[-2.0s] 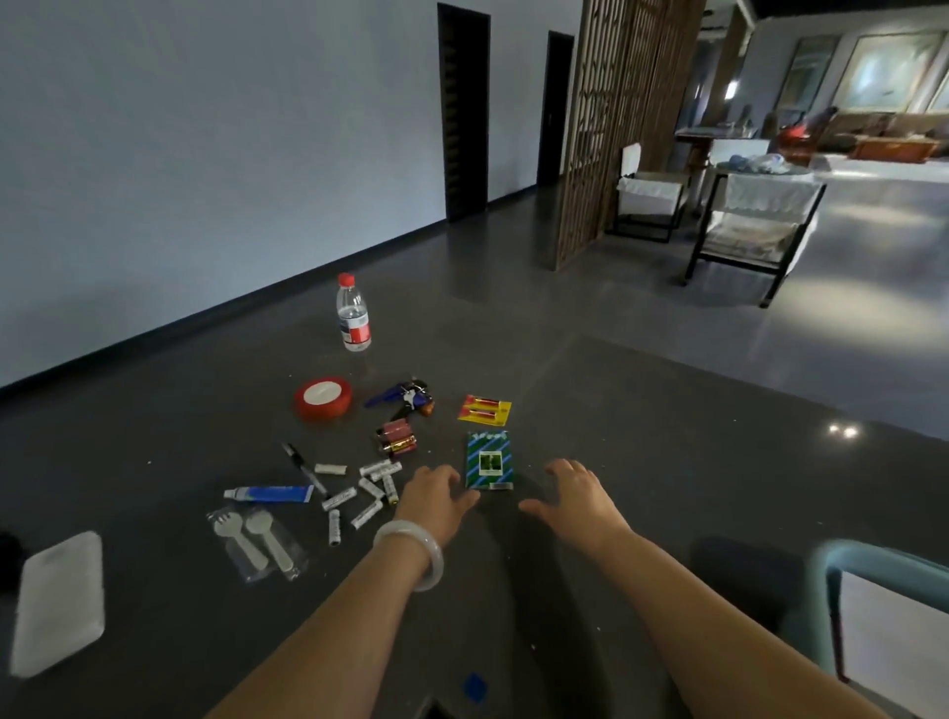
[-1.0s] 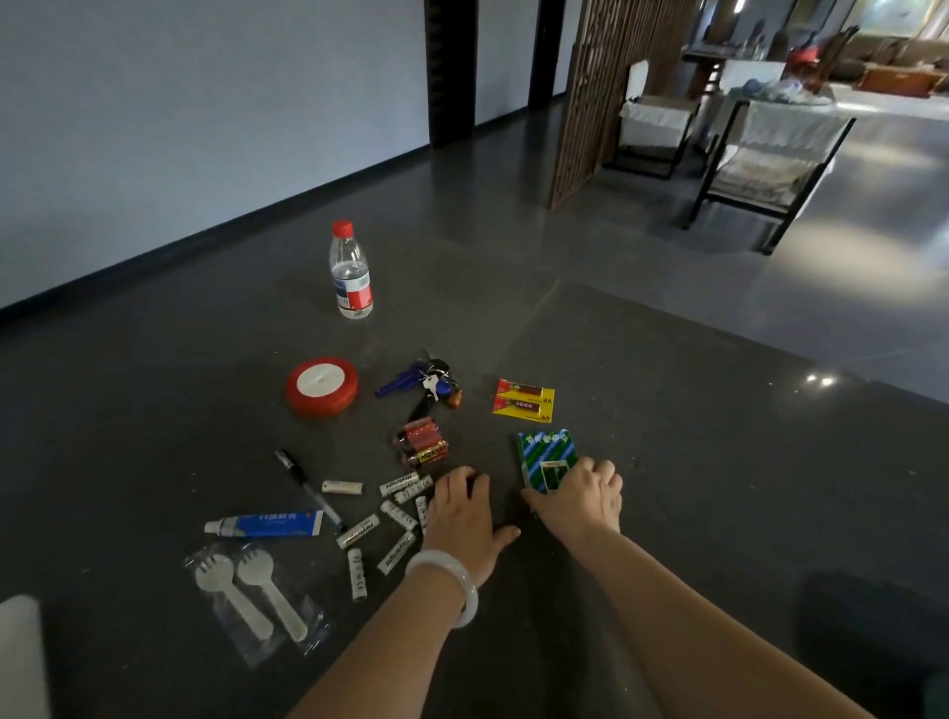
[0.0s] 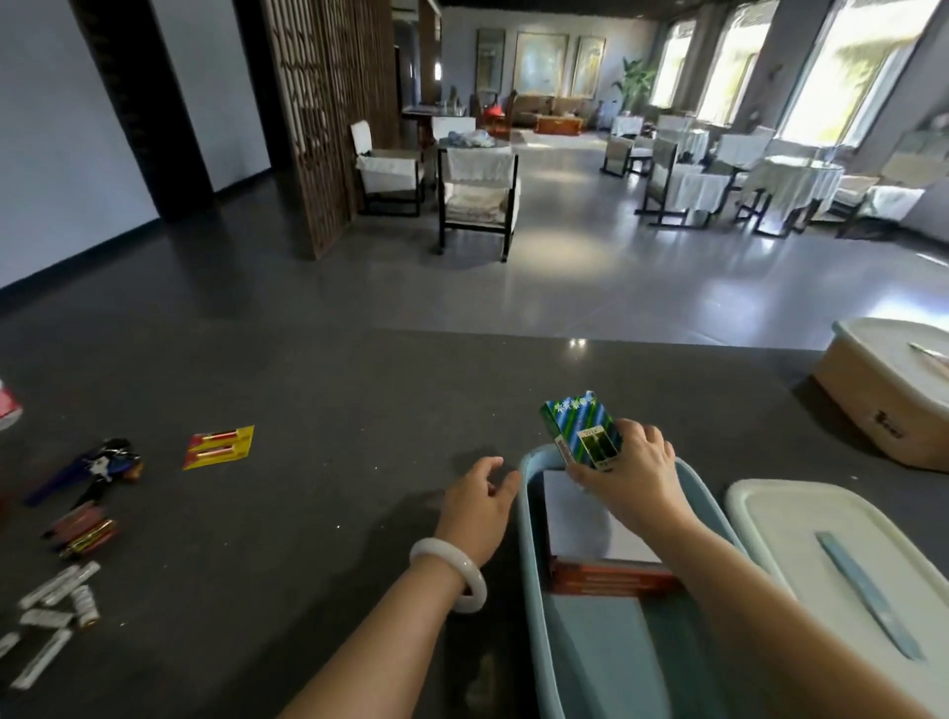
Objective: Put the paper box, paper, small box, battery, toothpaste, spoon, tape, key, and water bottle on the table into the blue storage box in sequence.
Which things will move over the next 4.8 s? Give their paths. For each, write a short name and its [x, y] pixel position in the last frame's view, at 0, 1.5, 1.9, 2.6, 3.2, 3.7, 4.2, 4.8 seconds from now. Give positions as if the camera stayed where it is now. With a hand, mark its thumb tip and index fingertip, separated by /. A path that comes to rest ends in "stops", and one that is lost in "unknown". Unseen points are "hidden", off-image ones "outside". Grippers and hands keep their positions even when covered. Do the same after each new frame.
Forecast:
green and blue striped small box: [583, 431] [574, 516] stops
left hand: [515, 468]/[500, 451] [523, 476]/[513, 462] [522, 474]/[511, 460] [524, 475]/[516, 464] [308, 504]/[318, 509] [141, 524]/[147, 528] [215, 484]/[172, 458] [213, 484]/[173, 457]
right hand: [567, 461]/[611, 422] [564, 553]/[600, 494] [556, 548]/[603, 491] [585, 501]/[606, 487] [342, 477]/[343, 452] [200, 490]/[219, 460] [208, 461]/[229, 412] [208, 466]/[216, 435]

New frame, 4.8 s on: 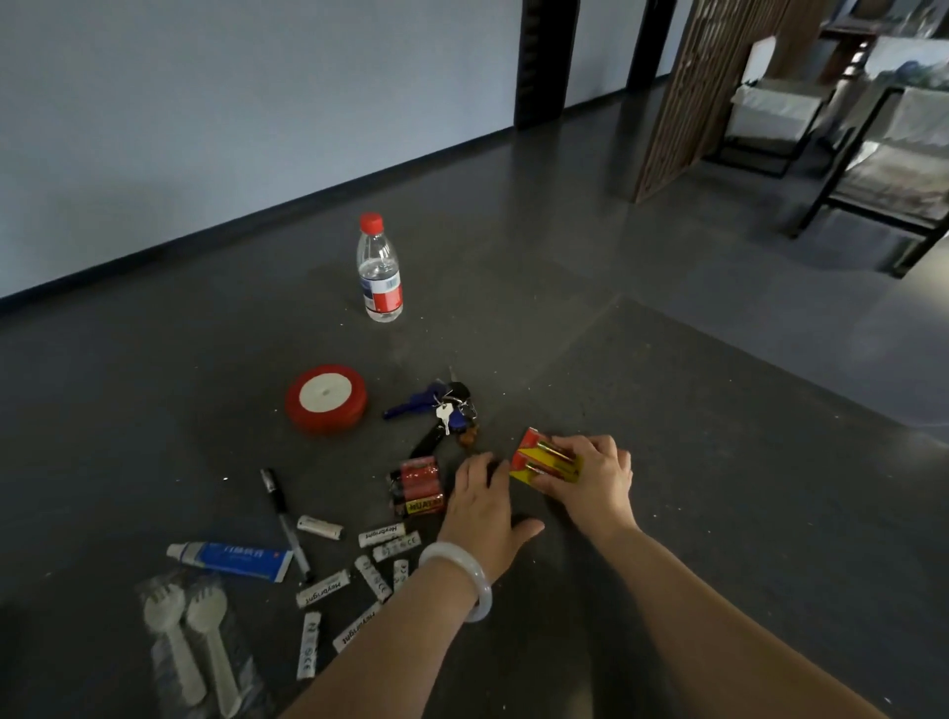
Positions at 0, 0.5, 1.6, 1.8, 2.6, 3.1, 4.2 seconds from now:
yellow battery pack: [544, 460] [480, 457] [534, 498] [607, 515] hidden hidden outside
red pack of large batteries: [418, 486] [418, 486] [436, 472] [493, 471] outside outside outside
left hand: [540, 510]/[510, 448] [386, 434]/[362, 398] [451, 510]/[444, 432] [510, 519]/[504, 422] outside unknown
right hand: [535, 472]/[552, 435] [475, 466]/[503, 433] [530, 502]/[552, 467] [594, 510]/[621, 468] unknown

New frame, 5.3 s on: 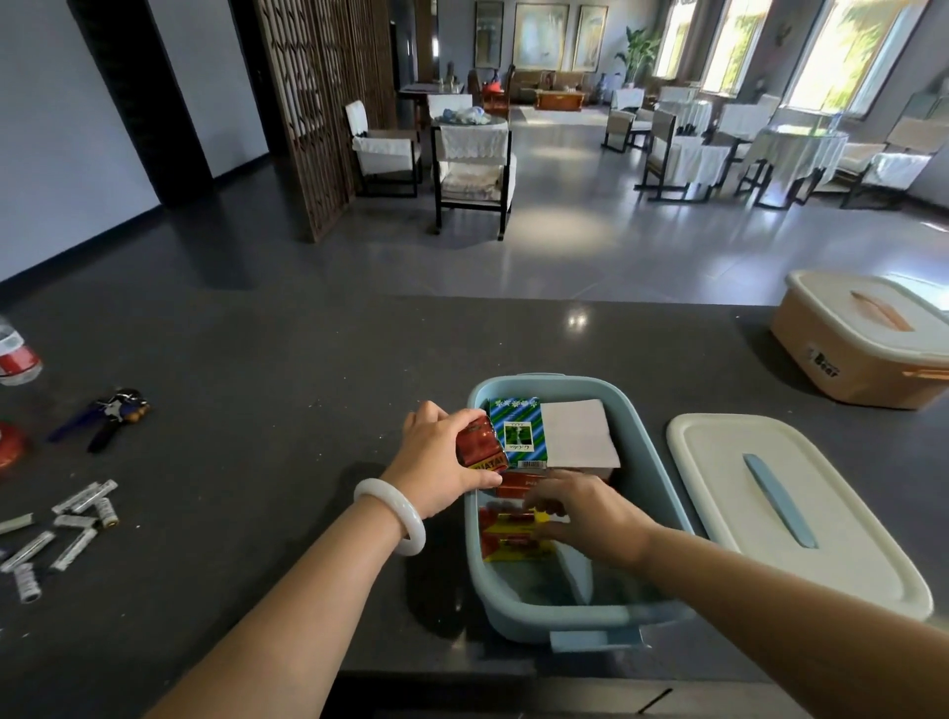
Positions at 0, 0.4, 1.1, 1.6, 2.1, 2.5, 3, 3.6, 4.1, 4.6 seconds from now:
yellow battery pack: [515, 534] [533, 521] stops
red pack of large batteries: [480, 445] [573, 494] [600, 523] [594, 522] [600, 521] stops
left hand: [501, 470]/[483, 403] [591, 533]/[579, 451] [615, 562]/[601, 502] [607, 558]/[589, 497] [599, 558]/[581, 493] [593, 555]/[579, 492] [591, 554]/[582, 491] [587, 563]/[580, 496] [598, 539]/[582, 505] [405, 455]/[403, 436]
right hand: [529, 527]/[518, 502] [635, 445]/[646, 410] [637, 453]/[644, 416] [637, 452]/[645, 418] [635, 455]/[644, 418] [635, 456]/[643, 419] [634, 454]/[643, 418] [635, 455]/[643, 418] [631, 437]/[640, 410] [488, 409]/[465, 389]

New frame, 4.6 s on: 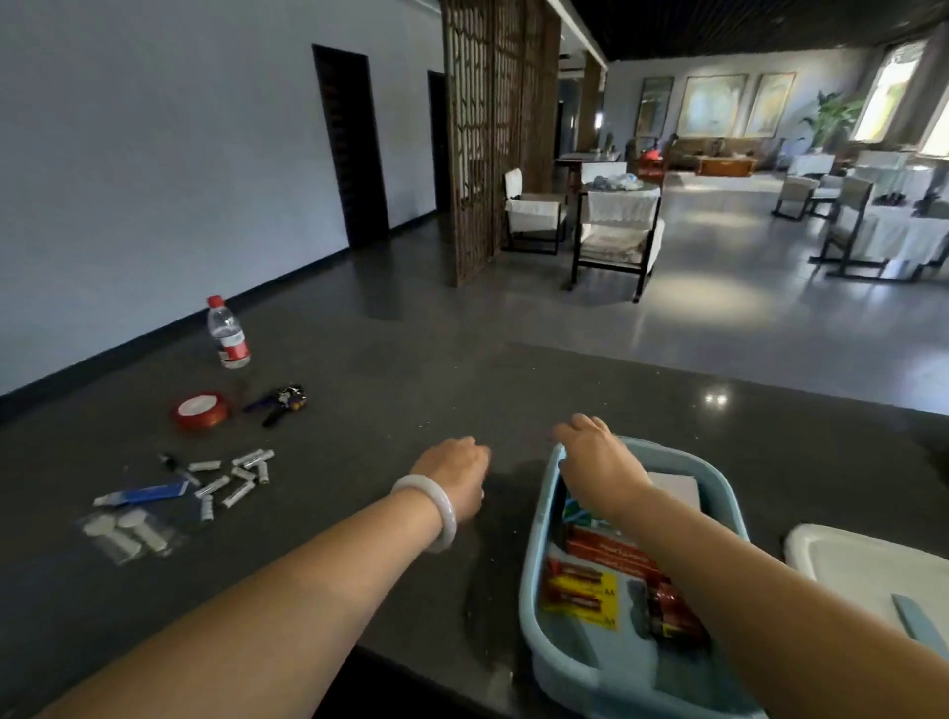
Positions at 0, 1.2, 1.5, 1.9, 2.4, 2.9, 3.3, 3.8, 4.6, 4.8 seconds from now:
white AA battery: [246, 457] [246, 457] [246, 457] [247, 453] [267, 451] [288, 456] [288, 464] [387, 428] [557, 450] [560, 452]
white AA battery: [259, 458] [259, 458] [259, 458] [259, 454] [273, 454] [289, 459] [310, 460] [418, 418] [641, 473] [639, 480]
white AA battery: [262, 471] [262, 471] [262, 471] [262, 471] [262, 471] [294, 470] stops
left hand: [483, 483]/[485, 466] [193, 510]/[182, 479] [227, 477]/[224, 454] [242, 464]/[241, 446] [259, 454]/[262, 447] [276, 454]/[281, 450] [274, 459]/[283, 456] [375, 427]/[379, 424] [552, 447]/[554, 447] [553, 448]/[556, 449]
right hand: [567, 460]/[549, 436] [259, 483]/[259, 457] [271, 454]/[258, 435] [256, 457]/[245, 447] [279, 456]/[268, 446] [292, 459]/[283, 449] [316, 463]/[313, 457] [421, 428]/[422, 423] [643, 476]/[652, 485] [639, 477]/[645, 492]

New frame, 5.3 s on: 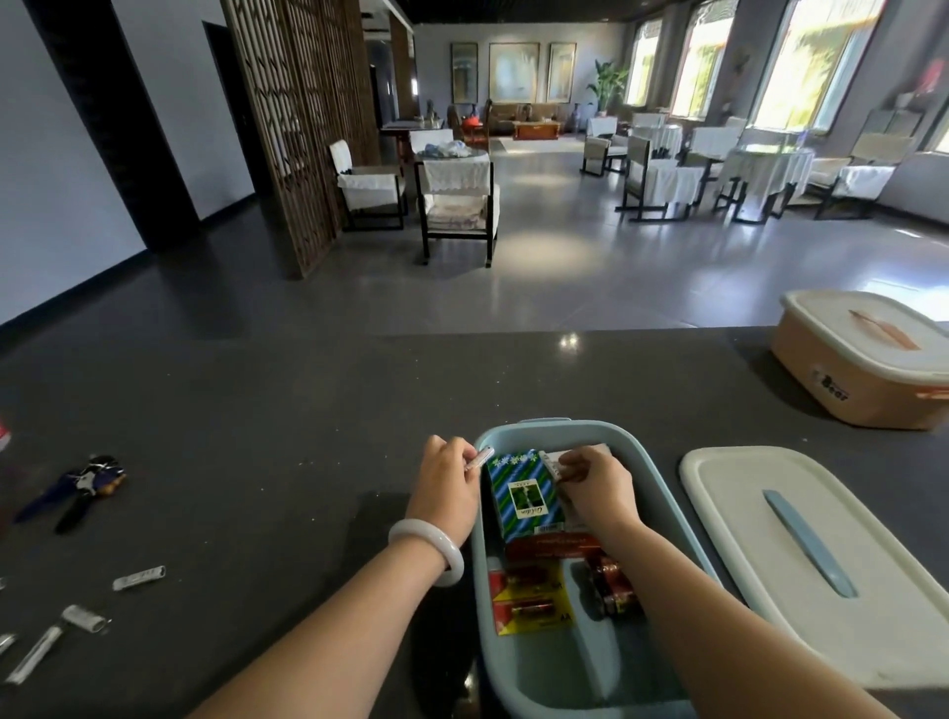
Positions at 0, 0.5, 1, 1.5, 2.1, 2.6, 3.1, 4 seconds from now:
white AA battery: [480, 457] [480, 458] [489, 453] [499, 452] [514, 462] [572, 454] [551, 461] [549, 459]
left hand: [472, 457]/[475, 453] [472, 458]/[475, 452] [481, 453]/[484, 447] [490, 451]/[493, 447] [507, 458]/[510, 450] [483, 455]/[469, 436] [475, 457]/[470, 455] [474, 456]/[468, 453]
right hand: [569, 484]/[562, 466] [552, 476]/[557, 463] [538, 458]/[535, 440] [534, 471]/[532, 453] [527, 469]/[532, 460] [578, 461]/[588, 465] [556, 475]/[566, 468] [530, 490]/[553, 457]

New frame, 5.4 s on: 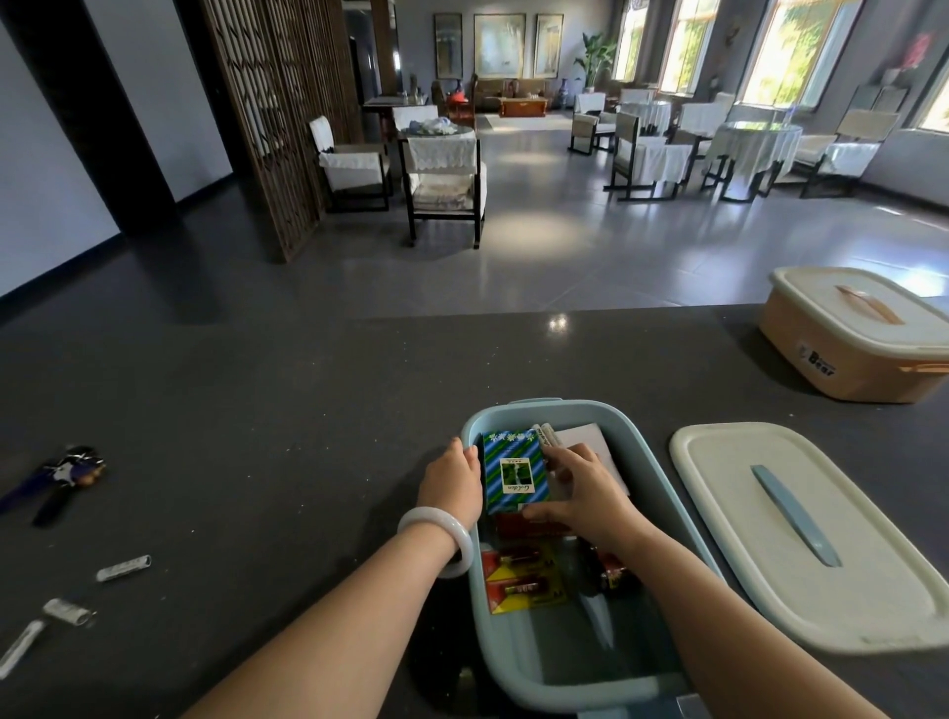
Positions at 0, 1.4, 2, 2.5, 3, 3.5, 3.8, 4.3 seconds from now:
white AA battery: [123, 568] [123, 568] [107, 573] [93, 585] [111, 571] [112, 571] [106, 574] [91, 583]
white AA battery: [68, 611] [68, 611] [63, 609] [64, 601] [88, 586] [95, 589] [92, 592] [82, 601]
white AA battery: [19, 648] [19, 648] [19, 648] [21, 644] [46, 627] [59, 623] stops
white AA battery: outside outside outside outside [53, 620] [59, 621] stops
left hand: [465, 438]/[459, 437] outside [28, 656]/outside [23, 647]/outside [47, 633]/[34, 609] [46, 637]/[25, 616] [48, 640]/[33, 619] [44, 636]/[35, 620]
right hand: [518, 510]/[540, 440] [122, 605]/[131, 567] [61, 634]/[115, 557] [80, 603]/[92, 574] [104, 591]/[113, 558] [110, 599]/[118, 566] [98, 605]/[120, 570] [88, 616]/[100, 591]

